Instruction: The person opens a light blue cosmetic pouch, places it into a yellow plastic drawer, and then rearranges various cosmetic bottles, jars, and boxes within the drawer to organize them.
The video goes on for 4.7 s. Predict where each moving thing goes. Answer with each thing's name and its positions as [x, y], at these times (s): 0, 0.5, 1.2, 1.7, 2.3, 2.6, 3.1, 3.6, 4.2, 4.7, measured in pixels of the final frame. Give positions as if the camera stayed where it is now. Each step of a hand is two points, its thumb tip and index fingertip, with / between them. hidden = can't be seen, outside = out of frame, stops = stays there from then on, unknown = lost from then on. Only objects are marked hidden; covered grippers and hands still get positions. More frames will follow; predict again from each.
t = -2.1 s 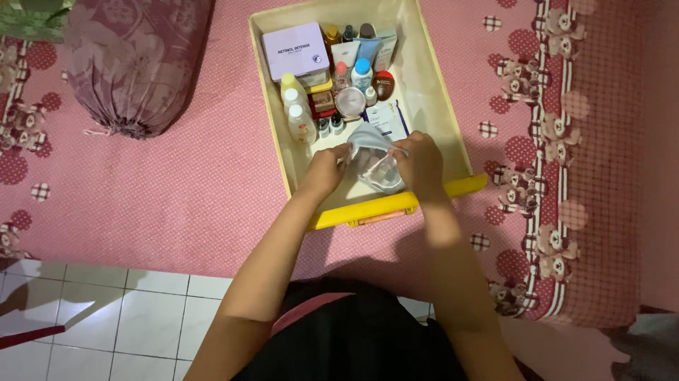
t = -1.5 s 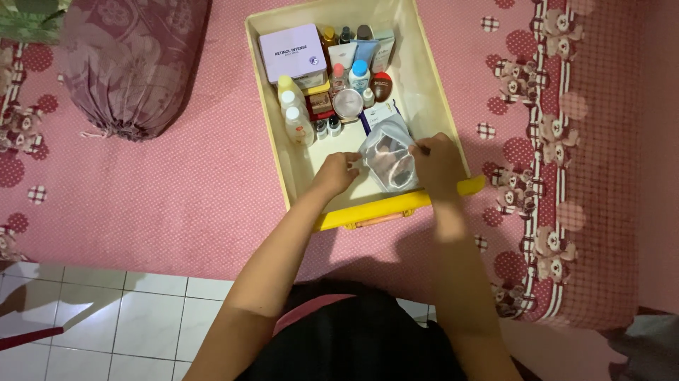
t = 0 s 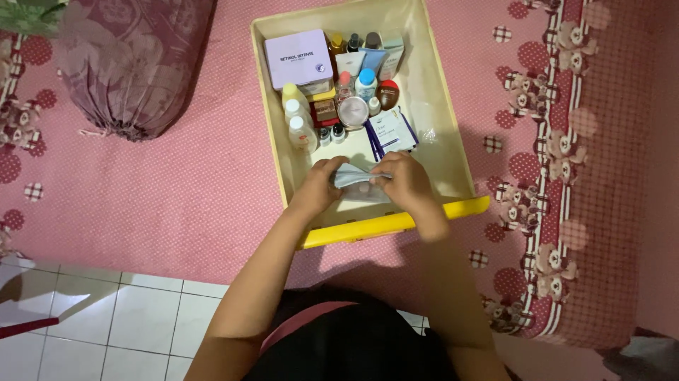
light blue cosmetic pouch: [360, 182] [369, 186] [372, 197] stops
white and purple sachets: [390, 133] [390, 133] [386, 128] [385, 129] [383, 129] [384, 124] [383, 127] [376, 146] [358, 152] [358, 168]
left hand: [341, 193]/[348, 160] [355, 192]/[348, 173] [383, 159]/[378, 165] [378, 154]/[373, 157] [377, 153]/[371, 146] [382, 151]/[375, 143] [376, 158]/[375, 153] [364, 163]/[361, 170] [354, 163]/[347, 166] [341, 158]/[344, 151]
right hand: [377, 180]/[374, 174] [377, 172]/[381, 173] [397, 129]/[395, 130] [396, 123]/[403, 112] [393, 138]/[398, 126] [391, 137]/[399, 125] [396, 142]/[399, 133] [392, 145]/[394, 150] [377, 154]/[374, 156] [384, 152]/[381, 147]

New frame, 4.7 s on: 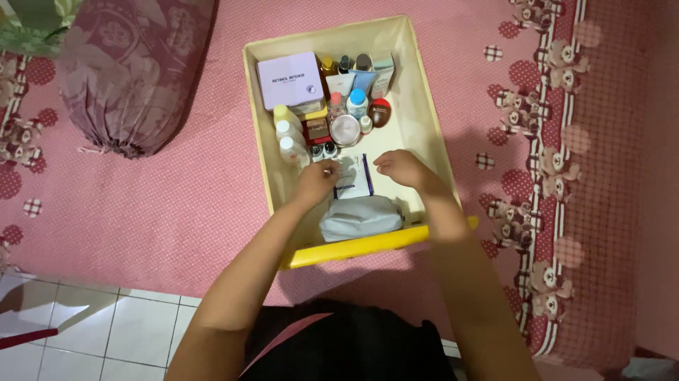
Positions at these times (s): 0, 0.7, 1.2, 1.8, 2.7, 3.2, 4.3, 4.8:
light blue cosmetic pouch: [361, 218] [356, 213] [360, 207] [359, 217] [373, 188] [392, 167] [396, 155] [407, 158]
left hand: [336, 176]/[339, 169] [339, 227]/[335, 211] [338, 206]/[335, 198] [336, 214]/[332, 206] [331, 196]/[335, 171] [359, 169]/[359, 139] [375, 176]/[377, 158] [406, 192]/[389, 156]
right hand: [378, 170]/[376, 164] [373, 226]/[376, 205] [375, 210]/[376, 197] [377, 208]/[375, 203] [399, 177]/[397, 176] [418, 159]/[418, 159] [419, 154]/[419, 141] [422, 162]/[428, 153]

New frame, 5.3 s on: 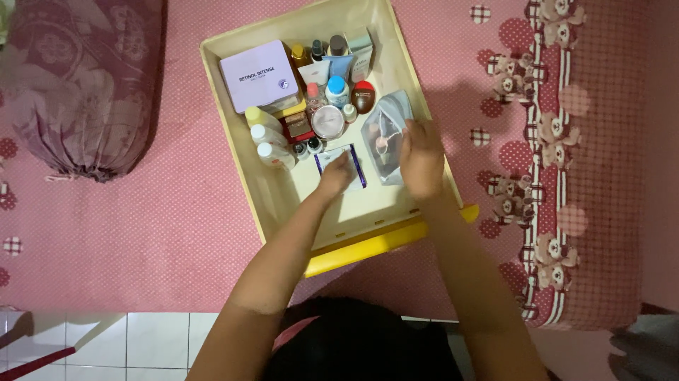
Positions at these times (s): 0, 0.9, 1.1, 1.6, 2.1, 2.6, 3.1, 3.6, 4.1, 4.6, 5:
white and purple sachets: [341, 166] [339, 166] [330, 170] [333, 168] [341, 163] [346, 158] [342, 152] stops
left hand: [350, 162]/[341, 157] [315, 172]/[312, 174] [320, 178]/[317, 177] [321, 185]/[320, 178] [331, 183]/[334, 175] [339, 177]/[334, 159] [340, 172]/[329, 155] [339, 177]/[328, 155] [274, 205]/[275, 190] [264, 215]/[241, 185] [263, 211]/[241, 189]
right hand: [407, 130]/[405, 121] [352, 133]/[358, 134] [339, 158]/[341, 162] [352, 190]/[354, 192] [359, 189]/[357, 187] [354, 186]/[362, 190] [354, 182]/[357, 182] [349, 182]/[355, 187] [372, 166]/[364, 158] [427, 154]/[429, 127] [434, 159]/[432, 127]

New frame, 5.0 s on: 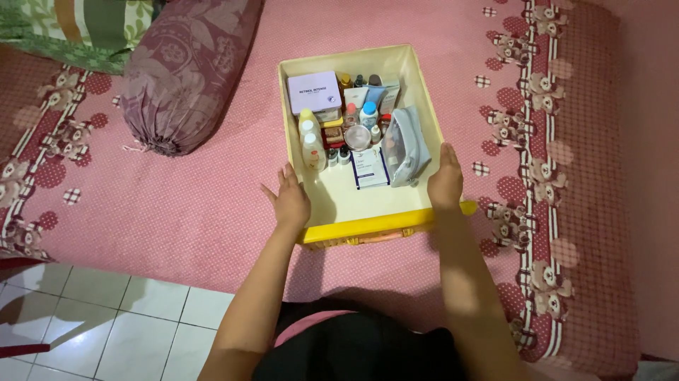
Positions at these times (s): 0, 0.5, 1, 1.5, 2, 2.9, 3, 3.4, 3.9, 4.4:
light blue cosmetic pouch: [405, 146] [405, 146] [405, 146] [405, 146] [405, 146] [405, 146] [405, 146] [403, 155] [400, 159] [401, 164]
left hand: [300, 188]/[287, 167] [300, 188]/[287, 168] [296, 191]/[286, 167] [294, 193]/[284, 165] [300, 190]/[287, 168] [400, 157]/[394, 141] [411, 153]/[395, 140] [396, 143]/[386, 137] [391, 150]/[390, 143] [389, 156]/[391, 149]
right hand: [444, 171]/[444, 145] [444, 176]/[443, 149] [439, 177]/[439, 149] [441, 171]/[439, 149] [439, 171]/[439, 150] [443, 135]/[445, 120] [439, 119]/[441, 107] [399, 100]/[397, 89] [389, 115]/[397, 114] [384, 125]/[390, 123]

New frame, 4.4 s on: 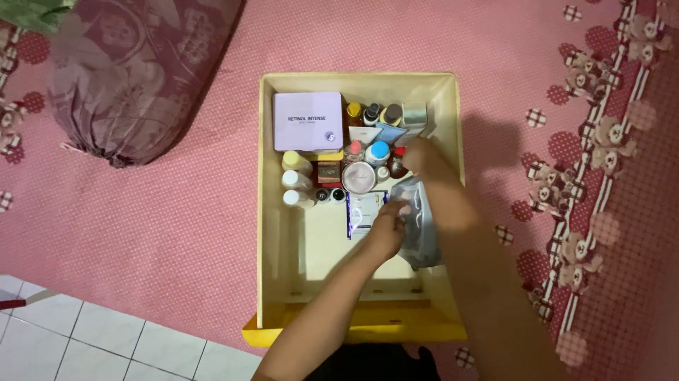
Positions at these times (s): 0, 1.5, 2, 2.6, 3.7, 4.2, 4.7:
brown oval bottle with red cap: [399, 161] [400, 168] [411, 169] [380, 235] [336, 215] stops
left hand: [401, 218]/[406, 204] [400, 213]/[403, 206] [387, 209]/[382, 194] [372, 237]/[369, 227] [333, 227]/[332, 223] [335, 236]/[330, 231] [341, 247]/[333, 233]
right hand: [402, 157]/[409, 153] [396, 169]/[408, 165] [415, 178]/[427, 165] [389, 255]/[394, 234] [336, 217]/[347, 206] [333, 219]/[342, 210] [344, 210]/[345, 206]

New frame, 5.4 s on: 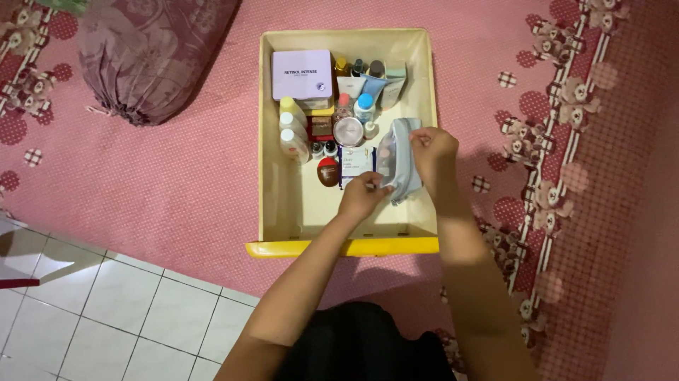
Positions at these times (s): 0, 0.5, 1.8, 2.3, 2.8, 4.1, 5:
light blue cosmetic pouch: [399, 159] [398, 153] [399, 127] stops
left hand: [391, 189]/[381, 180] [402, 191]/[393, 182] [406, 152]/[400, 148] [399, 150]/[396, 141] [359, 159]/[358, 149] [346, 207]/[347, 202] [345, 199]/[338, 197]
right hand: [413, 138]/[411, 135] [405, 151]/[408, 149] [414, 102]/[415, 103] [406, 96]/[415, 98] [402, 124]/[406, 124] [376, 196]/[369, 193] [383, 192]/[384, 190]

